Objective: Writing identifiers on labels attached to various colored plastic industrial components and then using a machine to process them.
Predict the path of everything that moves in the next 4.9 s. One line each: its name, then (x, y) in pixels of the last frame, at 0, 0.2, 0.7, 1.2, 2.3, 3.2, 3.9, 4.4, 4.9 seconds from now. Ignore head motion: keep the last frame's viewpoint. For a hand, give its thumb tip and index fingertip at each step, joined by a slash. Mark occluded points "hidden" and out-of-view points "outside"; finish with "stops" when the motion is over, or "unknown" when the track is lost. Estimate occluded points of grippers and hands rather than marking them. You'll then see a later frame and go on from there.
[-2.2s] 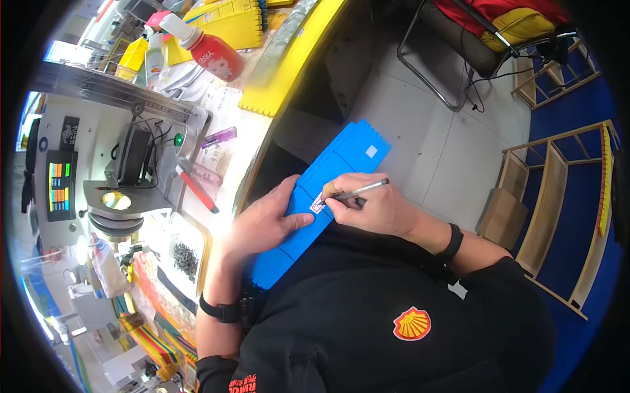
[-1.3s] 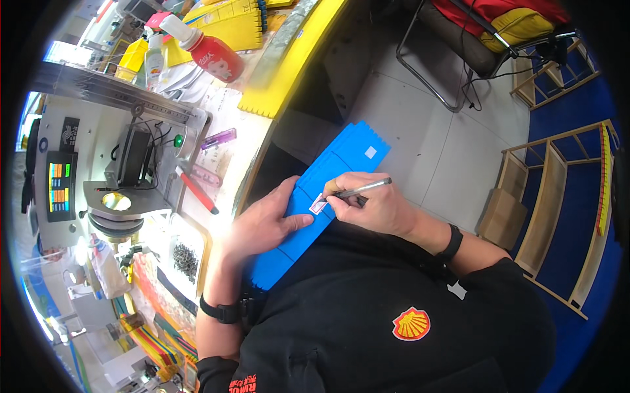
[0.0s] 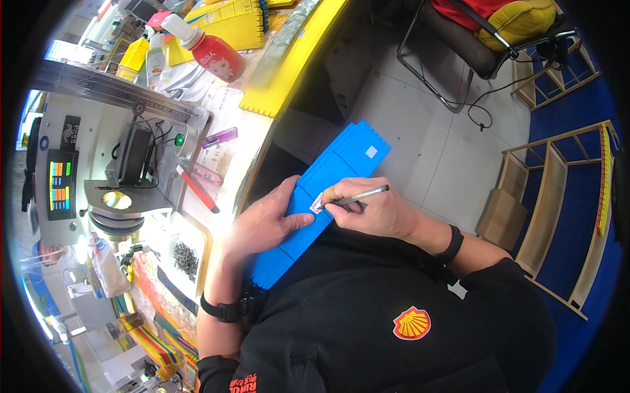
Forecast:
pen with black grip: (357, 196) (358, 196) (358, 195) (359, 193) (360, 191) (384, 35) (278, 7) hidden (504, 98)
stack of plastic strips with blue top: (315, 201) (315, 202) (315, 201) hidden hidden (327, 201) (330, 201) (325, 202) (296, 230)
plain yellow plastic strip with label: hidden hidden hidden hidden hidden (180, 6) (197, 10) outside (399, 166)
right hand: (332, 209)/(330, 203) (332, 208)/(331, 203) (333, 207)/(330, 202) (333, 205)/(331, 199) (335, 204)/(332, 197) (338, 21)/(322, 17) (253, 24)/(266, 11) unknown

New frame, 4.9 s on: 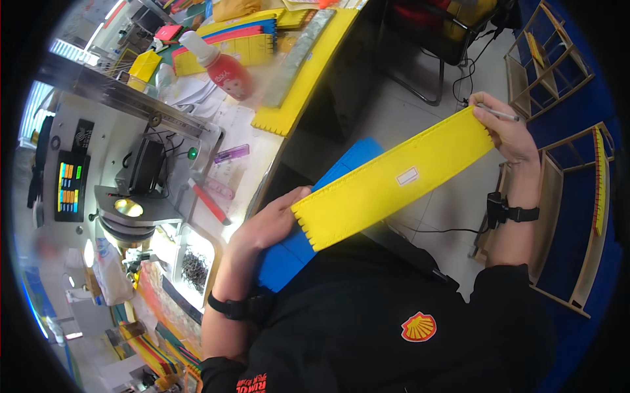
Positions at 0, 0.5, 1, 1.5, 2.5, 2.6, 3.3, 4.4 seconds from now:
pen with black grip: (495, 112) (428, 136) (400, 149) (336, 214) (348, 199) (349, 199) (347, 199) (356, 193)
stack of plastic strips with blue top: (300, 241) (330, 185) (321, 180) (324, 176) hidden hidden (321, 181) (306, 194)
plain yellow plastic strip with label: (399, 179) (342, 217) (327, 210) (333, 199) (323, 206) (323, 205) (321, 206) (325, 210)
left hand: (312, 193)/(325, 195) (312, 183)/(322, 197) (321, 212)/(318, 191) (310, 210)/(309, 199) (313, 211)/(311, 196) (313, 211)/(310, 196) (314, 213)/(307, 192) (315, 214)/(313, 193)
right hand: (474, 107)/(470, 108) (408, 141)/(406, 140) (382, 152)/(366, 152) (324, 231)/(314, 209) (332, 211)/(321, 189) (332, 211)/(321, 189) (332, 209)/(322, 191) (340, 201)/(325, 183)

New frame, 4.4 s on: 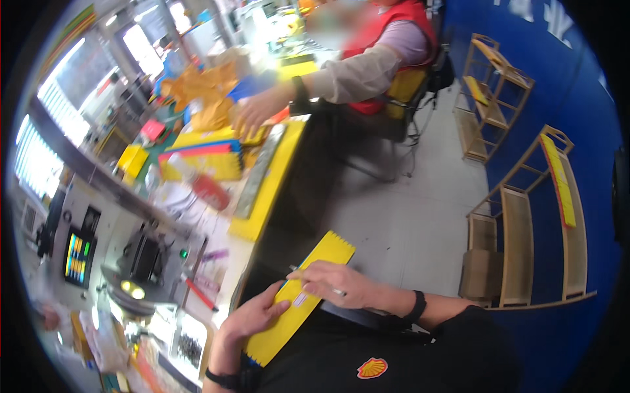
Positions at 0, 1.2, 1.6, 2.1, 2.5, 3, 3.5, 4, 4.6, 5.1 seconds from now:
pen with black grip: (320, 281) (420, 147) (370, 196) (320, 286) (330, 271) (338, 261) (389, 172) (383, 184) (383, 181) (378, 200)
stack of plastic strips with blue top: (282, 286) (287, 284) (285, 280) (285, 285) (287, 271) hidden hidden hidden hidden hidden
right hand: (307, 289)/(294, 277) (389, 75)/(378, 83) (352, 179)/(338, 183) (310, 292)/(302, 283) (315, 281)/(310, 277) (323, 265)/(316, 269) (387, 153)/(350, 142) (378, 164)/(344, 158) (380, 162)/(346, 158) (381, 170)/(344, 175)

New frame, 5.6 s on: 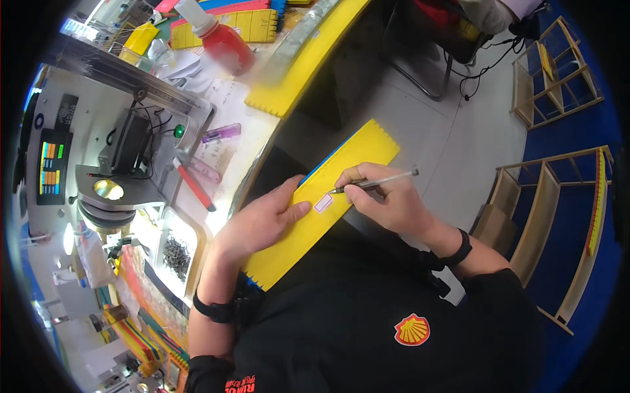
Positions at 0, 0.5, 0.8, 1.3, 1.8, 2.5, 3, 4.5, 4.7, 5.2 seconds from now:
pen with black grip: (374, 182) (363, 200) (360, 201) (362, 197) (362, 194) (365, 193) (365, 192) (362, 202) (363, 199) (366, 195)
right hand: (350, 194)/(343, 185) (340, 209)/(338, 204) (337, 209)/(336, 203) (341, 206)/(335, 200) (341, 205)/(337, 198) (343, 202)/(340, 198) (344, 202)/(339, 196) (340, 213)/(337, 206) (341, 208)/(339, 202) (344, 205)/(339, 199)

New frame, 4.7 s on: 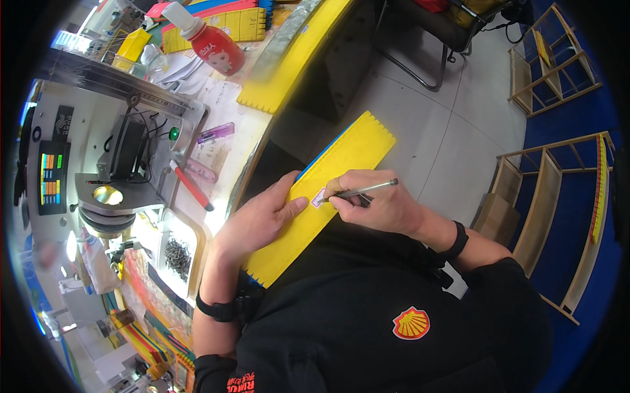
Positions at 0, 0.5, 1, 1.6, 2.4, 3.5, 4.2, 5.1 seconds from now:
pen with black grip: (359, 191) (362, 186) (361, 189) (363, 186) (381, 30) outside (538, 73) (427, 152)
stack of plastic strips with blue top: (305, 172) (305, 171) (306, 171) (306, 173) (310, 175) (311, 168) (302, 147) (306, 70)
plain yellow plastic strip with label: (317, 197) (317, 197) (317, 197) (318, 199) (324, 196) (324, 192) (315, 179) (340, 85)
yellow plastic strip with black lines: (215, 27) (215, 27) (215, 27) (215, 27) (215, 27) outside outside (464, 49)
left hand: (306, 200)/(298, 173) (305, 199)/(297, 174) (305, 199)/(297, 173) (307, 202)/(298, 175) (313, 198)/(309, 181) (313, 196)/(305, 178) (300, 187)/(297, 157) (319, 152)/(268, 96)
right hand: (338, 201)/(335, 194) (341, 197)/(335, 192) (340, 199)/(334, 195) (341, 196)/(337, 192) (352, 9)/(344, 13) outside (508, 50)/(493, 46) (387, 164)/(380, 161)

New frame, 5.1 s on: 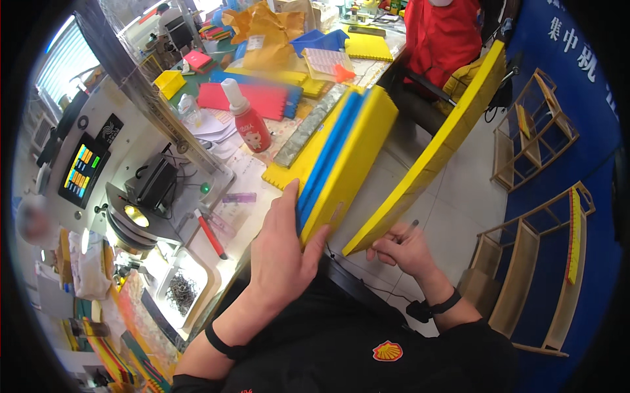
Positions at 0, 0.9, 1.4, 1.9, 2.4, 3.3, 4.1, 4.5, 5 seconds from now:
pen with black grip: (405, 234) (352, 273) (388, 255) (356, 233) (341, 239) (346, 254) (325, 277) stops
stack of plastic strips with blue top: (323, 167) (308, 178) (327, 216) (288, 265) (253, 308) (315, 228) (307, 233) stops
plain yellow plastic strip with label: (345, 182) (316, 173) hidden hidden hidden (319, 216) (311, 221) stops
yellow plastic strip with black lines: (438, 152) (334, 197) (333, 239) (316, 260) (321, 265) (313, 261) stops
left hand: (323, 229)/(293, 182) (325, 212)/(291, 177) (328, 254)/(319, 214) (320, 251)/(324, 242) (317, 274)/(318, 240) (304, 276)/(299, 231) (291, 269)/(295, 237) (285, 270)/(294, 237) (291, 269)/(295, 236)
right hand: (372, 243)/(367, 241) (330, 286)/(327, 288) (394, 212)/(363, 244) (347, 227)/(330, 227) (329, 239)/(319, 226) (329, 257)/(316, 248) (302, 286)/(301, 279) stops

